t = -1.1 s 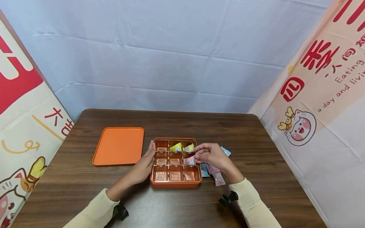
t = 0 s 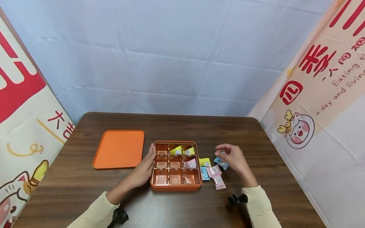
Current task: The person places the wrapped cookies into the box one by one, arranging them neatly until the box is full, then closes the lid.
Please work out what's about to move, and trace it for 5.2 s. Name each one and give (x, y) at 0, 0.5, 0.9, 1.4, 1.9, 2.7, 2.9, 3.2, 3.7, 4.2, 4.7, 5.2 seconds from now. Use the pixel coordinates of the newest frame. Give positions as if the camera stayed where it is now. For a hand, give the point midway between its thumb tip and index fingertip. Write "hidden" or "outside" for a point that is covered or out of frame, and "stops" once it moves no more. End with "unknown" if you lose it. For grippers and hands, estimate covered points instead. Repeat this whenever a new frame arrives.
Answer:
blue wrapped cookie: (223, 154) (223, 154) (223, 154) (225, 155) (225, 154) (223, 153) (223, 153) (223, 152) (222, 151) (222, 150) (218, 149) (216, 149)
right hand: (220, 151) (225, 150) (229, 151) (232, 152) (232, 154) (229, 153) (229, 153) (229, 153) (228, 151) (227, 149) (224, 148) (222, 148)

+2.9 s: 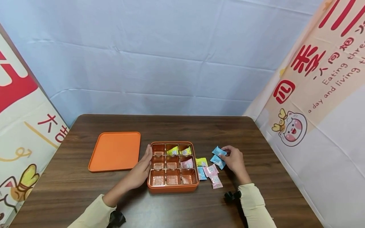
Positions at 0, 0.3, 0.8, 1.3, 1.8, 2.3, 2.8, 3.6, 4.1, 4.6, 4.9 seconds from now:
blue wrapped cookie: (219, 152) (219, 152) (219, 151) (218, 149) (215, 148) (212, 149) (208, 149) (200, 152) (193, 154) (188, 156) (187, 158)
right hand: (225, 152) (225, 152) (224, 150) (224, 149) (220, 147) (218, 148) (215, 147) (207, 149) (201, 152) (196, 153) (195, 155)

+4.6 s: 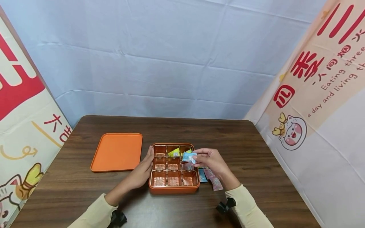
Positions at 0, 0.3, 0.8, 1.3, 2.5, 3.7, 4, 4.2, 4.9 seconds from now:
blue wrapped cookie: (189, 158) (189, 159) (190, 165) (190, 168) (191, 176) (188, 180) stops
right hand: (197, 155) (196, 157) (197, 161) (197, 165) (197, 171) (205, 165) (208, 161) stops

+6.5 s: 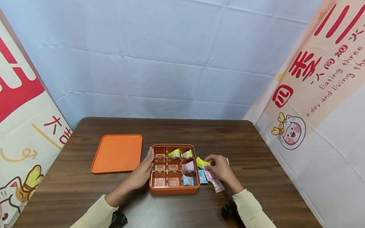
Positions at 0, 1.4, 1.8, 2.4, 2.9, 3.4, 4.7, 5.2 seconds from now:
yellow wrapped cookie: (203, 163) (204, 160) (205, 159) (206, 157) (206, 157) (201, 155) (188, 153) (181, 152)
right hand: (209, 164) (211, 159) (212, 158) (214, 155) (214, 155) (209, 153) (196, 150) (188, 148)

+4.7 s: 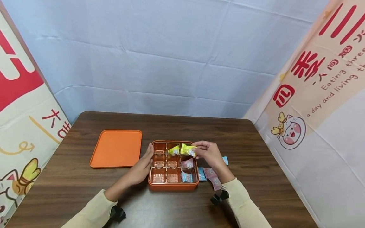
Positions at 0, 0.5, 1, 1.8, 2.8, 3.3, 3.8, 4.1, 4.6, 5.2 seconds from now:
yellow wrapped cookie: (188, 150) (181, 149) (175, 148) (167, 146) (162, 148) (161, 149) stops
right hand: (196, 147) (188, 146) (183, 144) (174, 142) (169, 144) (167, 145) (169, 145) (172, 145) (175, 145) (184, 148)

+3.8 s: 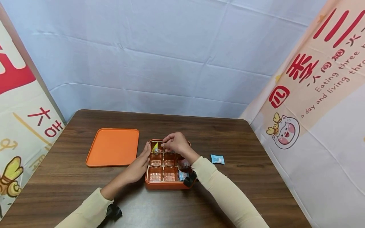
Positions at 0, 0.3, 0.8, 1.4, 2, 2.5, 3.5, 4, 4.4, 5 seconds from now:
right hand: (166, 144) (169, 144) (172, 144) (181, 146) (190, 153) (196, 156) (200, 166) (198, 172) stops

